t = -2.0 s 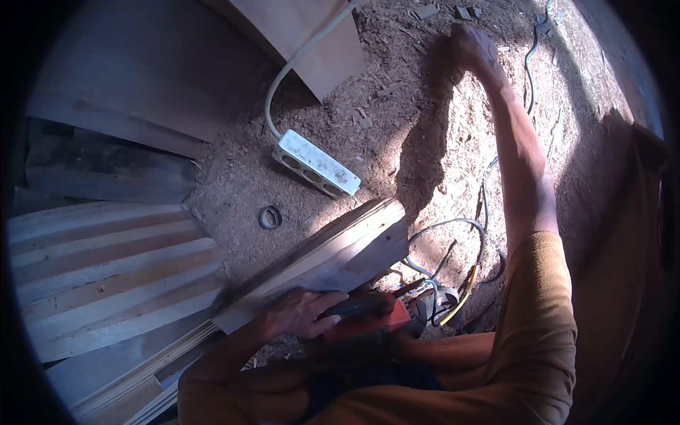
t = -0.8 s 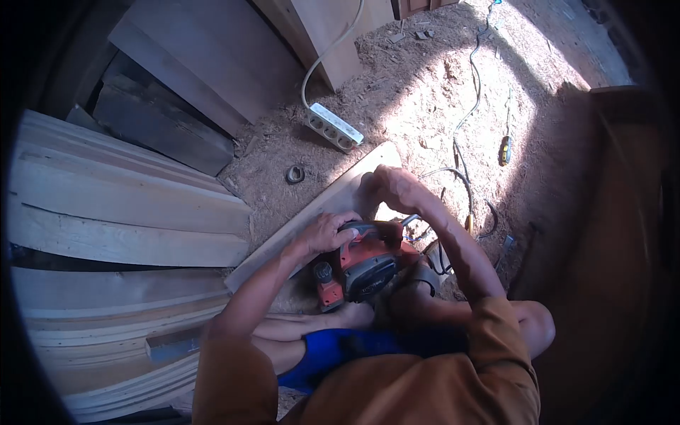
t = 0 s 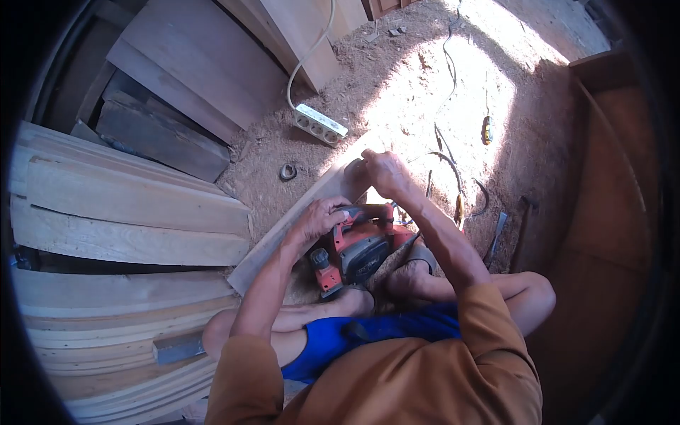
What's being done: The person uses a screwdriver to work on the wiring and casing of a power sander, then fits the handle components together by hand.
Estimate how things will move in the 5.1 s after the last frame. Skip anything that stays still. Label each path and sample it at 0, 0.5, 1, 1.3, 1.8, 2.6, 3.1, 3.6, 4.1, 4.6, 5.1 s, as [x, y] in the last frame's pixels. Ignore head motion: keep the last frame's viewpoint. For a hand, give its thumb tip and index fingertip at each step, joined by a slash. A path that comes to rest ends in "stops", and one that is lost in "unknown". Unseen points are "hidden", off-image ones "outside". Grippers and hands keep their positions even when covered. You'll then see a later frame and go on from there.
red-tipped screwdriver: hidden hidden hidden [462, 242] [462, 242] [462, 242] [462, 242] [461, 240] [461, 237] [497, 248] [383, 282]
right hand: [369, 164]/[367, 159] [370, 151]/[368, 150] [401, 155]/[400, 156] [401, 189]/[394, 191] [388, 225]/[389, 217] [343, 247]/[342, 245] [343, 246]/[347, 242] [405, 208]/[407, 209] [460, 246]/[467, 243] [500, 258]/[503, 250] [403, 296]/[392, 285]

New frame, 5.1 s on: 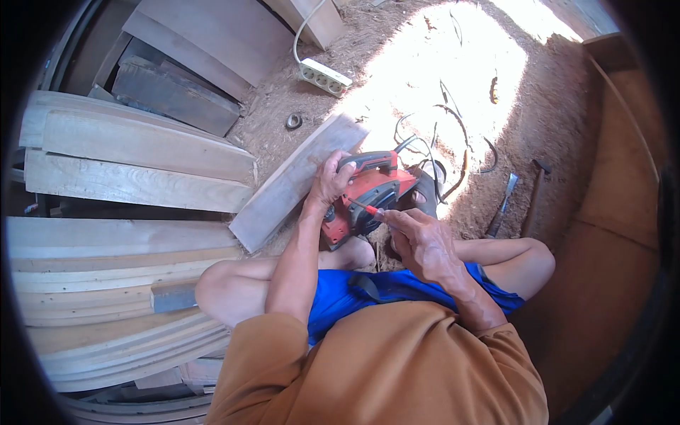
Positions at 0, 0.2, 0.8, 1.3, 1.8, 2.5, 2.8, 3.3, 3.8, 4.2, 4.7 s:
left hand: [353, 164]/[352, 164] [352, 162]/[351, 161] [352, 160]/[350, 159] [352, 161]/[350, 160] [353, 163]/[352, 162] [354, 164]/[351, 162] [354, 164]/[352, 163] [355, 164]/[352, 163] [357, 168]/[355, 166] [352, 196]/[352, 166] [351, 207]/[337, 162]
right hand: [398, 230]/[385, 215] [394, 229]/[382, 214] [392, 227]/[381, 211] [390, 228]/[375, 211] [384, 227]/[388, 216] [388, 222]/[395, 212] [389, 230]/[396, 218] [392, 228]/[395, 218] [384, 237]/[387, 224] [390, 235]/[393, 220] [398, 218]/[395, 238]

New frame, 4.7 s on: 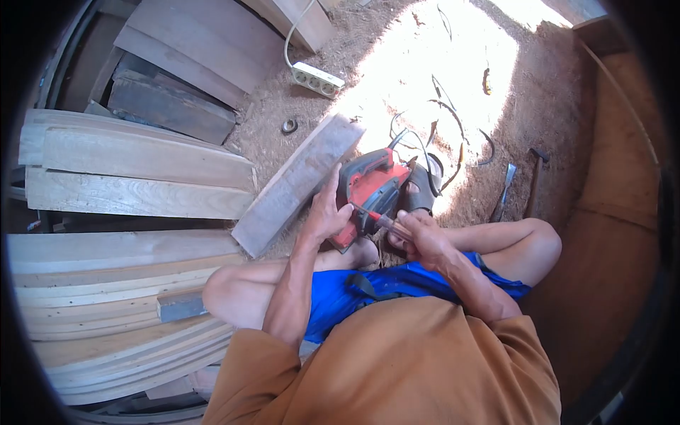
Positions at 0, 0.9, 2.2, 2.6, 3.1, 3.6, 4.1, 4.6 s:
right hand: [396, 214]/[395, 234] [392, 216]/[389, 217] [395, 234]/[389, 216] [396, 212]/[394, 216] [397, 210]/[396, 214] [395, 233]/[387, 217] [394, 213]/[395, 210] [395, 218]/[393, 212]

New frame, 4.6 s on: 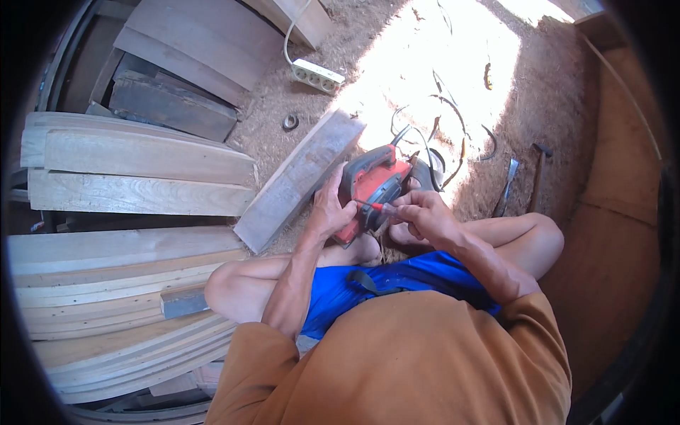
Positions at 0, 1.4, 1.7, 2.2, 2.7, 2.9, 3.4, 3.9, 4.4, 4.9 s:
red-tipped screwdriver: [384, 208] [390, 206] [387, 206] [376, 204] [372, 206] [370, 206] [376, 211] [373, 207] [376, 203] [378, 202]
left hand: [352, 204]/[340, 164] [351, 196]/[337, 161] [347, 174]/[344, 155] [344, 172]/[342, 154] [346, 172]/[344, 154] stops
right hand: [396, 214]/[394, 207] [411, 225]/[407, 208] [406, 222]/[396, 207] [397, 221]/[385, 205] [391, 232]/[379, 210] [387, 231]/[383, 214] [383, 218]/[386, 214] [385, 227]/[383, 214] [387, 215]/[385, 199] [395, 210]/[388, 204]

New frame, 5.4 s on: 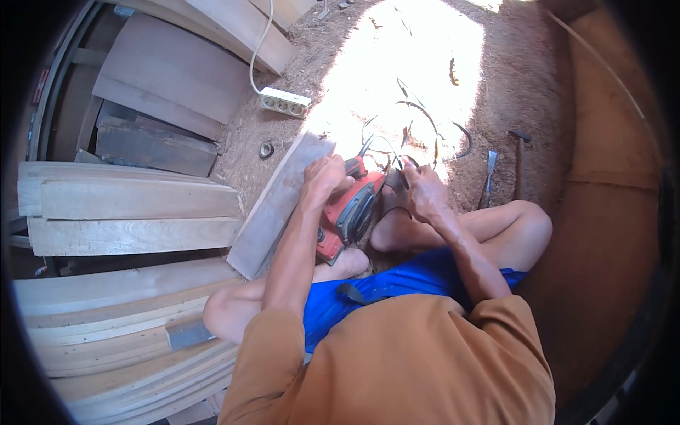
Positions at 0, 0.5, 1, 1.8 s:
red and black electric planer (power sander): [347, 207] [335, 213] [326, 218] [323, 215]
red-tipped screwdriver: [402, 173] [412, 155] [423, 134] [423, 134]
left hand: [349, 182]/[334, 168] [326, 206]/[325, 191] [322, 214]/[323, 191] [313, 196]/[311, 184]
right hand: [413, 186]/[407, 171] [387, 131]/[385, 127] [341, 124]/[340, 121] [356, 158]/[361, 160]

